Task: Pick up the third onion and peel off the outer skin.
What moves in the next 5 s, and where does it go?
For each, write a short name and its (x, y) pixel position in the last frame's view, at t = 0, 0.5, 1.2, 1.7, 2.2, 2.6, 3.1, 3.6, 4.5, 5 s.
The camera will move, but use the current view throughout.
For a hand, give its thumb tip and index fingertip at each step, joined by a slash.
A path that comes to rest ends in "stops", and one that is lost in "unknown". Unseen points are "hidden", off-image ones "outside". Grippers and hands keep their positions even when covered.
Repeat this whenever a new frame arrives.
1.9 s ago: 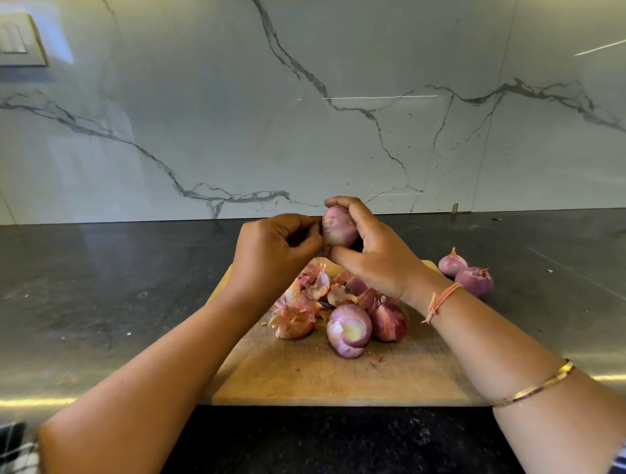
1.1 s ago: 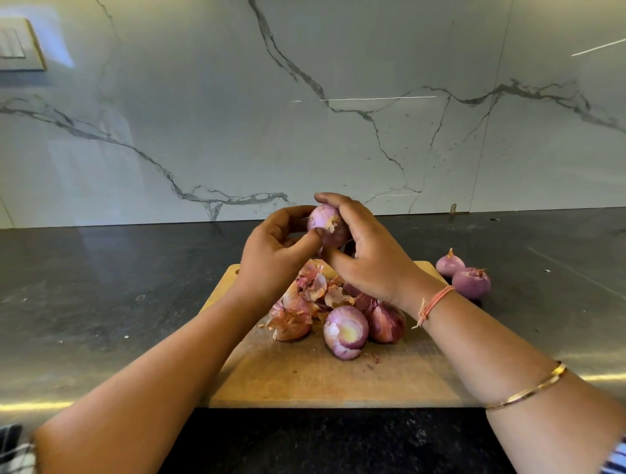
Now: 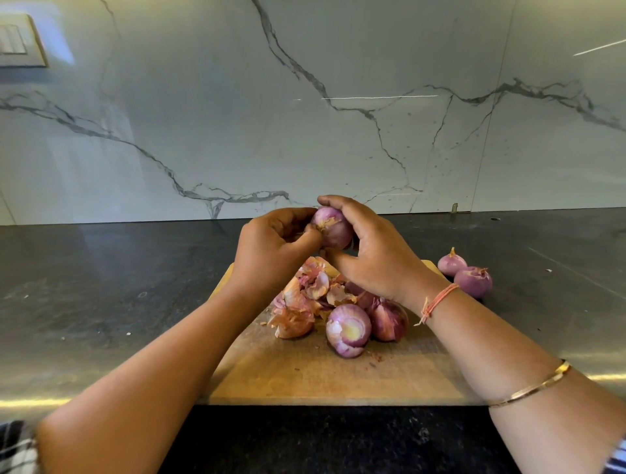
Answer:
small red onion: (332, 227) (332, 228) (333, 229) (331, 232) (329, 237) (327, 242) (327, 238) (329, 227) (327, 236) (327, 237)
left hand: (315, 226)/(325, 206) (301, 225)/(316, 210) (319, 233)/(325, 215) (317, 235)/(330, 219) (317, 233)/(329, 225) (314, 237)/(309, 251) (309, 229)/(295, 251) (278, 212)/(298, 220) (320, 239)/(322, 226) (315, 241)/(315, 237)
right hand: (319, 249)/(318, 197) (315, 250)/(317, 204) (315, 247)/(316, 211) (315, 250)/(314, 211) (312, 257)/(310, 218) (312, 261)/(308, 225) (309, 261)/(310, 220) (313, 245)/(320, 211) (315, 257)/(316, 222) (313, 260)/(318, 226)

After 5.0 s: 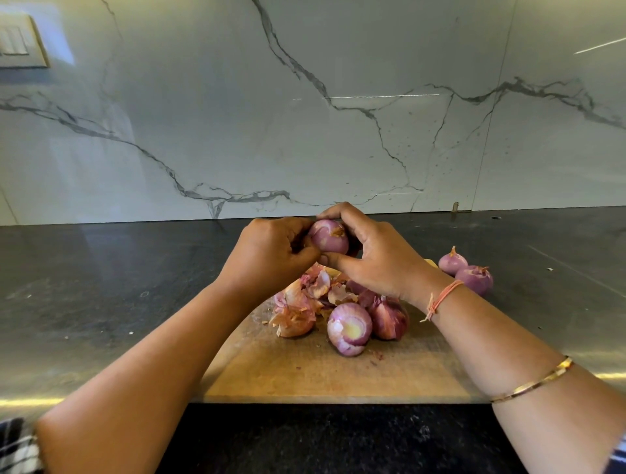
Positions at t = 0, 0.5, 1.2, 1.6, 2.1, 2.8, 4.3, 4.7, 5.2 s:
left hand: (316, 240)/(316, 237) (319, 229)/(315, 236) (322, 238)/(324, 225) (320, 232)/(313, 241) (298, 214)/(314, 227) (310, 220)/(312, 212) (312, 244)/(317, 224) (310, 242)/(318, 226) (292, 231)/(313, 221)
right hand: (315, 259)/(319, 226) (315, 257)/(320, 224) (316, 264)/(317, 227) (312, 264)/(317, 229) (317, 253)/(321, 213) (317, 251)/(315, 212) (314, 266)/(317, 229) (311, 267)/(316, 229) (315, 248)/(320, 211)

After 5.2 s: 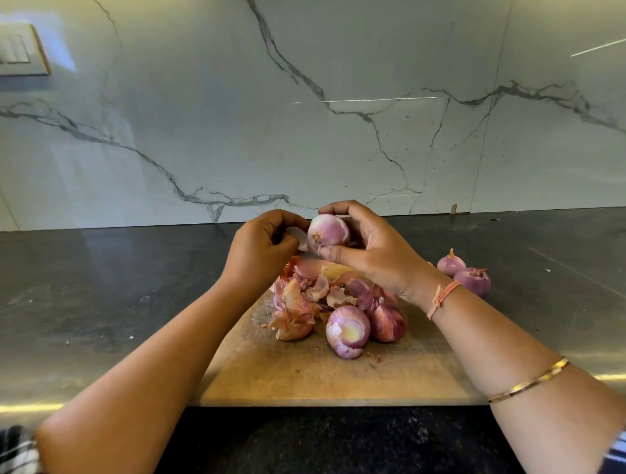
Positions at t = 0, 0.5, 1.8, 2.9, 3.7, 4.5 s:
small red onion: (328, 233) (339, 230) (368, 220) (347, 236) (341, 238) (340, 243)
left hand: (291, 235)/(311, 225) (284, 228)/(310, 223) (313, 250)/(343, 227) (320, 232)/(332, 225) (341, 239)/(331, 223) (307, 226)/(310, 242)
right hand: (314, 252)/(318, 215) (338, 225)/(332, 219) (363, 210)/(355, 204) (337, 226)/(339, 219) (332, 213)/(330, 224) (330, 224)/(326, 231)

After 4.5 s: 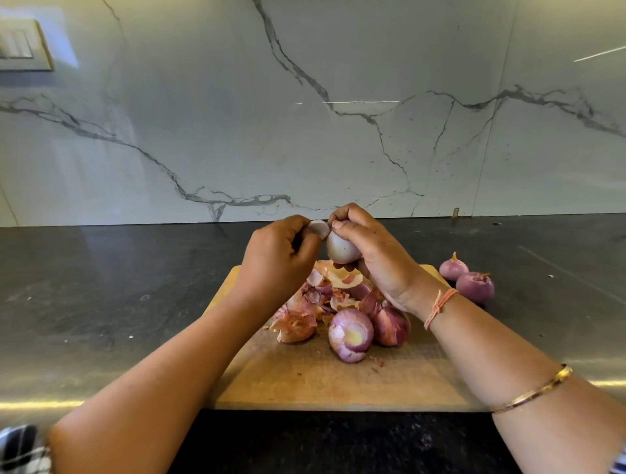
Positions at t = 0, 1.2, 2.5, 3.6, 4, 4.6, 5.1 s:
small red onion: (343, 244) (335, 245) (324, 235) (337, 234) (340, 231) stops
left hand: (311, 227)/(313, 243) (307, 234)/(312, 241) (336, 231)/(318, 209) (316, 228)/(323, 224) (308, 224)/(321, 222) (300, 217)/(306, 217) (315, 219)/(322, 202)
right hand: (334, 225)/(329, 232) (311, 261)/(313, 226) (317, 249)/(320, 199) (320, 251)/(323, 212) (322, 249)/(327, 205) (324, 250)/(327, 207) (341, 230)/(322, 220)

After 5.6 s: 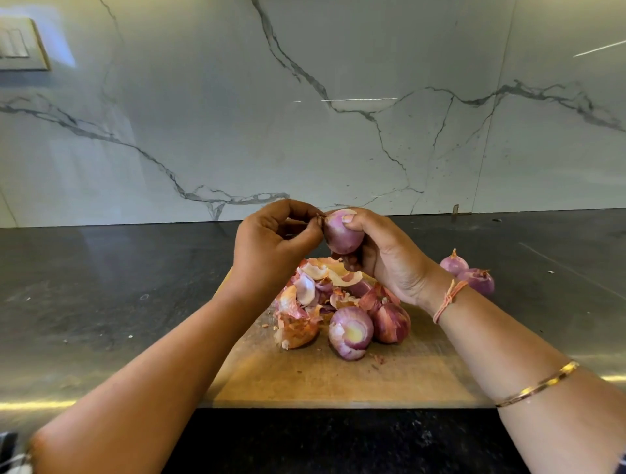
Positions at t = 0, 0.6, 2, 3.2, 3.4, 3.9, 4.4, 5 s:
small red onion: (343, 231) (346, 232) (343, 223) (338, 237) (340, 240) (347, 228) (344, 237) (314, 216)
left hand: (319, 221)/(325, 216) (317, 221)/(326, 217) (325, 219)/(328, 209) (319, 226)/(321, 226) (315, 229)/(319, 226) (317, 217)/(324, 216) (322, 231)/(329, 230) (292, 217)/(299, 221)
right hand: (338, 225)/(321, 229) (345, 222)/(325, 228) (358, 190)/(325, 215) (327, 214)/(323, 229) (328, 214)/(329, 232) (343, 194)/(341, 237) (332, 206)/(332, 235) (306, 228)/(314, 200)

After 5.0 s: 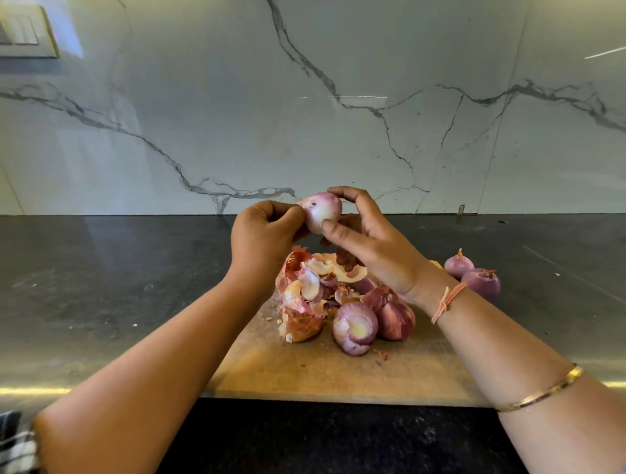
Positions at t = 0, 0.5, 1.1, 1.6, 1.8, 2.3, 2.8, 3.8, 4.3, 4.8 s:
small red onion: (322, 211) (348, 221) (345, 226) (351, 227) (347, 219) (347, 221) (350, 227) (359, 223) (354, 228) (352, 221)
left hand: (300, 212)/(307, 215) (311, 217)/(319, 217) (328, 224)/(332, 220) (324, 222)/(332, 221) (320, 216)/(325, 218) (325, 221)/(326, 222) (327, 224)/(329, 224) (339, 218)/(346, 206) (336, 223)/(336, 217) (312, 212)/(324, 213)
right hand: (314, 222)/(323, 195) (351, 216)/(335, 217) (340, 225)/(331, 218) (352, 222)/(337, 226) (350, 204)/(331, 217) (335, 217)/(334, 217) (335, 218)/(340, 240) (357, 212)/(342, 233) (350, 218)/(348, 241) (339, 226)/(336, 215)

